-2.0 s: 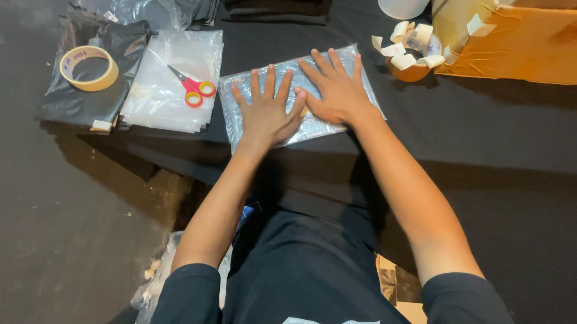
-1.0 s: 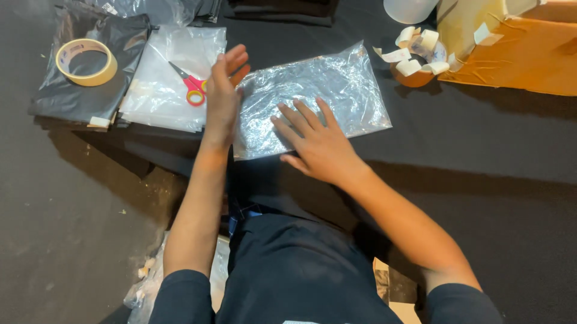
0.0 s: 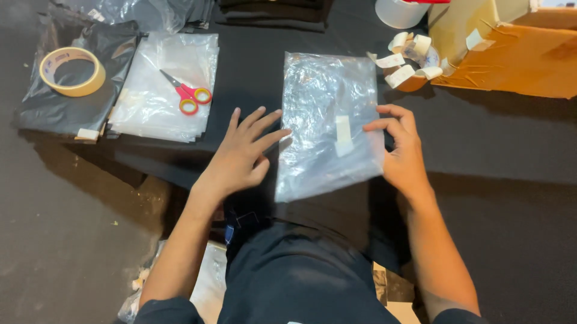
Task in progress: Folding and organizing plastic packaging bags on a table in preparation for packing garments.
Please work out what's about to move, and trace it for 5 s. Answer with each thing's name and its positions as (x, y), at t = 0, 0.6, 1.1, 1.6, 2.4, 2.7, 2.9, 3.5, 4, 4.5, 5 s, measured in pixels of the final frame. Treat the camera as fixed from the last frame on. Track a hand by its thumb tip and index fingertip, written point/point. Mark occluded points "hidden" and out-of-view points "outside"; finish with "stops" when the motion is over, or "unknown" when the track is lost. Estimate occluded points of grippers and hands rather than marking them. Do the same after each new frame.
clear plastic bag with label: (328, 124) (314, 129) (303, 99) (295, 101) (292, 101) (292, 102) (292, 101) (293, 101) (249, 55) (175, 87) (163, 81)
red-handled scissors: (186, 93) (186, 93) (186, 93) (186, 93) (186, 93) (186, 93) (186, 93) (186, 93) (174, 82) (96, 76) (166, 80)
left hand: (260, 158)/(290, 133) (272, 161)/(280, 152) (263, 111)/(257, 101) (258, 110)/(249, 91) (292, 89)/(281, 65) (292, 88)/(281, 66) (293, 88)/(282, 66) (223, 84)/(205, 62) (197, 85)/(168, 68) (131, 80)/(77, 58) (191, 96)/(158, 67)
right hand: (369, 137)/(367, 129) (354, 156)/(348, 144) (343, 115)/(351, 131) (303, 100)/(307, 72) (289, 99)/(287, 69) (290, 96)/(288, 70) (290, 95)/(287, 70) (304, 96)/(320, 80) (272, 27)/(280, 25) (187, 78)/(209, 68) (199, 92)/(210, 60)

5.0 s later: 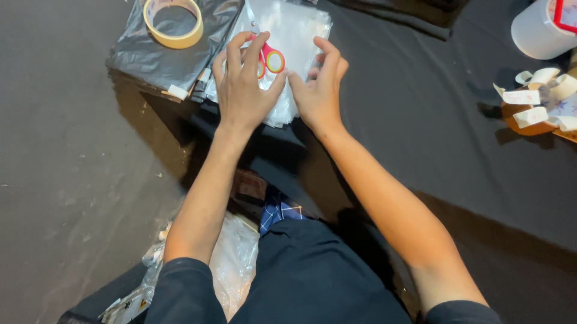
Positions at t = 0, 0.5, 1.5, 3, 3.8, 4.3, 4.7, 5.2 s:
red-handled scissors: (264, 51) (338, 51) (258, 62) stops
bagged black printed T-shirt: hidden hidden outside hidden (405, 104) (395, 101) stops
strip of masking tape: hidden hidden outside outside outside (339, 39) (402, 107) (437, 126)
left hand: (285, 75)/(266, 36) (341, 90)/(344, 40) (272, 67)/(275, 53) outside (372, 135)/(376, 110) (364, 138)/(359, 108) (364, 138)/(358, 108) (417, 150)/(419, 122)
right hand: (293, 73)/(317, 40) (344, 59)/(343, 48) outside unknown

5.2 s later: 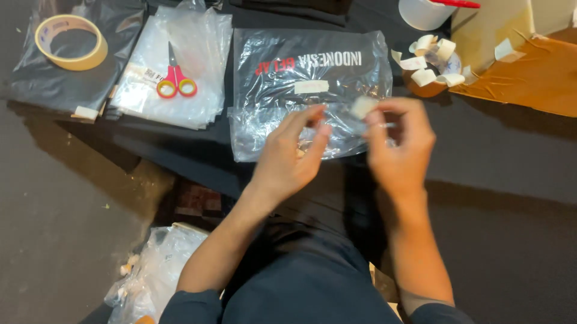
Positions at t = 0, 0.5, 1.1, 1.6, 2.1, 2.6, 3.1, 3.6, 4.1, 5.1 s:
brown tape roll with tape strips stuck on it: (431, 69) (431, 69) (432, 67) (436, 72) (447, 80) (458, 113) stops
strip of masking tape: (363, 108) (345, 128) (349, 132) (351, 135) (352, 138) (361, 144) (425, 153) (427, 150) (435, 153) (445, 157)
strip of masking tape: hidden hidden hidden hidden hidden hidden (485, 113) (493, 126) (498, 123) (492, 99)
left hand: (328, 130)/(324, 104) (360, 126)/(371, 123) (368, 129)/(377, 128) (364, 132)/(374, 131) (364, 135)/(376, 131) (382, 139)/(393, 140) (456, 152)/(462, 154) (453, 154)/(458, 149) (460, 156)/(462, 154) (456, 156)/(458, 156)
right hand: (376, 112)/(379, 107) (369, 151)/(382, 126) (454, 90)/(456, 73) (408, 86)/(427, 90) (423, 103)/(432, 102) (508, 115)/(512, 105) (487, 115)/(488, 117) (512, 125)/(514, 122) (508, 124)/(513, 120) (494, 118)/(507, 104)

